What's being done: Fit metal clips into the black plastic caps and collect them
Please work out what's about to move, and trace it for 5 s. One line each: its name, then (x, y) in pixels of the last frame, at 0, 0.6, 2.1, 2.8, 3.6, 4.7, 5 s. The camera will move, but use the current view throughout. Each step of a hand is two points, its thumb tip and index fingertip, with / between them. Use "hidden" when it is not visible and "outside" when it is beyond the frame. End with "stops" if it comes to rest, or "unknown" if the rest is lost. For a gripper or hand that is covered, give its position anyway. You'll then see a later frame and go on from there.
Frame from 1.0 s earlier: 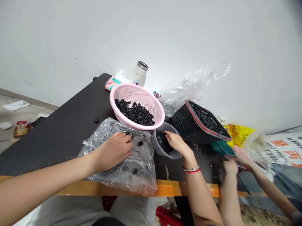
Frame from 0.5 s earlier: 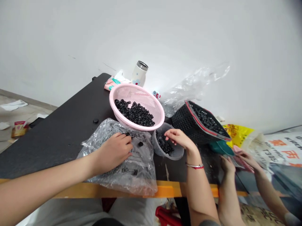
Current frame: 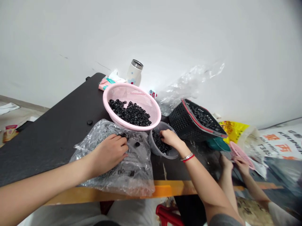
left hand: (127, 152)/(124, 152) (127, 153)/(124, 154) (133, 152)/(135, 150) (128, 144)/(133, 139) (129, 149)/(134, 144) (129, 114)/(132, 113) (126, 116)/(128, 117)
right hand: (158, 138)/(160, 136) (166, 133)/(163, 134) (132, 150)/(132, 151) (137, 145)/(134, 141) (137, 146)/(132, 150) (129, 153)/(128, 152) (127, 153)/(128, 153)

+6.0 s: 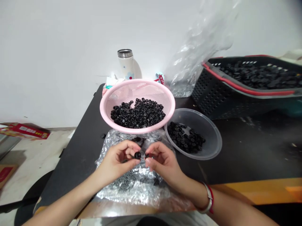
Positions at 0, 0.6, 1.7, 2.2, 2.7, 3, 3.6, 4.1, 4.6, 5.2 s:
black plastic cap: (148, 156) (144, 158) (144, 160) (143, 159) (142, 160) (142, 161) (143, 167) (143, 173) hidden hidden
black plastic ring cap: (137, 155) (140, 158) (140, 158) (140, 157) (141, 160) (141, 160) (142, 167) (142, 173) hidden hidden
left hand: (139, 160)/(140, 151) (141, 163)/(140, 155) (141, 161)/(143, 156) (141, 160)/(143, 157) (141, 159)/(143, 157) (142, 163)/(145, 154) (142, 170)/(151, 158) (142, 173)/(152, 162) (130, 155)/(138, 150) (128, 148)/(134, 145)
right hand: (145, 160)/(148, 154) (142, 162)/(145, 158) (142, 164)/(145, 159) (143, 162)/(144, 160) (141, 164)/(142, 155) (143, 164)/(137, 166) (143, 172)/(142, 174) (141, 173)/(145, 181) (156, 149)/(147, 144) (157, 150)/(147, 146)

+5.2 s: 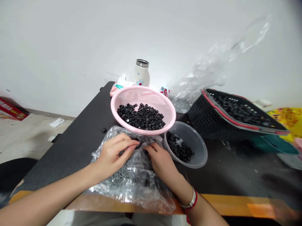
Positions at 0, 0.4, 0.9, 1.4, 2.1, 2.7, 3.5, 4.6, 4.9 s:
left hand: (132, 145)/(139, 143) (132, 148)/(139, 144) (132, 146)/(138, 143) (133, 149)/(139, 146) (133, 150)/(139, 148) (132, 151)/(139, 148) (133, 155)/(135, 154) (135, 151)/(134, 153) (133, 151)/(134, 153)
right hand: (153, 153)/(143, 148) (191, 136)/(183, 128) (184, 149)/(178, 136) (183, 140)/(176, 134) (177, 138)/(172, 137) (177, 142)/(172, 139) (167, 160)/(163, 157) (148, 161)/(148, 156) (148, 163)/(146, 158)

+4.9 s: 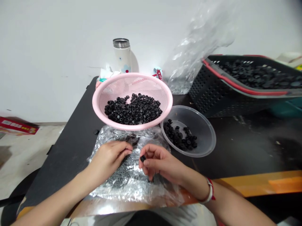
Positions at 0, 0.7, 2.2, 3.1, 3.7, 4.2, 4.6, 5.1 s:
black plastic cap: (143, 158) (143, 154) (141, 161) (143, 159) (139, 154) stops
black plastic ring cap: hidden hidden hidden (134, 156) (130, 147) (133, 150) (135, 153) (135, 154)
left hand: (129, 149)/(132, 151) (132, 154)/(134, 156) (119, 118)/(124, 116) (135, 155)/(138, 149) (130, 147)/(133, 141) (134, 155)/(134, 145) (136, 158)/(136, 149) (137, 159)/(136, 150)
right hand: (142, 163)/(142, 155) (144, 155)/(142, 151) (143, 163)/(140, 159) (144, 163)/(141, 156) (138, 157)/(138, 151) (138, 158)/(139, 152) stops

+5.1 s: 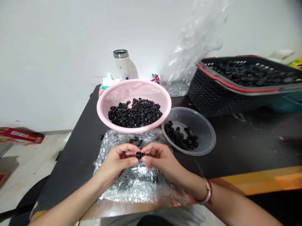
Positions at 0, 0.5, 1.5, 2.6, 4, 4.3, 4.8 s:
black plastic cap: (142, 155) (143, 157) (142, 159) (141, 169) (145, 164) (148, 155) (148, 157)
black plastic ring cap: (139, 155) (139, 156) (138, 156) (140, 169) (144, 164) (148, 155) (147, 157)
left hand: (141, 160)/(139, 152) (142, 160)/(141, 152) (141, 161)/(141, 154) (142, 171)/(148, 160) (136, 165)/(143, 154) (133, 159)/(141, 152) (145, 164)/(136, 164)
right hand: (141, 160)/(142, 155) (140, 161)/(144, 156) (140, 164)/(140, 159) (142, 172)/(140, 173) (144, 171)/(143, 164) (149, 160)/(143, 156) (139, 163)/(146, 160)

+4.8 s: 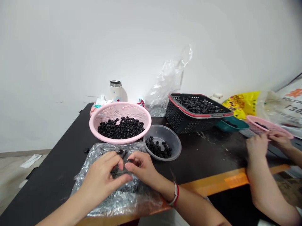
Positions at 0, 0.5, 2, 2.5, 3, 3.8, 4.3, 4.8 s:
left hand: (127, 167)/(120, 169) (132, 166)/(120, 177) (117, 154)/(116, 154) (117, 158)/(118, 159) (117, 162)/(120, 164) (117, 165)/(119, 166) (118, 162)/(118, 164) (120, 165)/(122, 165)
right hand: (123, 166)/(129, 166) (123, 170)/(127, 166) (153, 146)/(149, 139) (155, 149)/(154, 149) (141, 154)/(139, 154) (129, 157)/(127, 159) (129, 157)/(127, 157) (126, 162)/(125, 163)

